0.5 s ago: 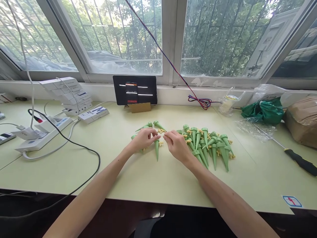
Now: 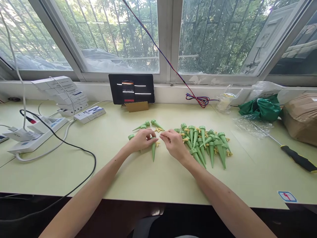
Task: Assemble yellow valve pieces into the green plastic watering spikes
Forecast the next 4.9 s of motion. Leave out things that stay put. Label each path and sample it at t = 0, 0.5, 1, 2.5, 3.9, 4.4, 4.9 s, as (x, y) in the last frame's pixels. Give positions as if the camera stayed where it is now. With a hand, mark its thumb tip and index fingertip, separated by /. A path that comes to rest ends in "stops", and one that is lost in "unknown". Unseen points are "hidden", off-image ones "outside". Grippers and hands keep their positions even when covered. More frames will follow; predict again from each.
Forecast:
green watering spike with yellow valve: (154, 149) (154, 147) (154, 145) (155, 142) stops
left hand: (158, 139)/(155, 141) (158, 137)/(154, 140) (158, 135)/(155, 137) (158, 137)/(157, 133) stops

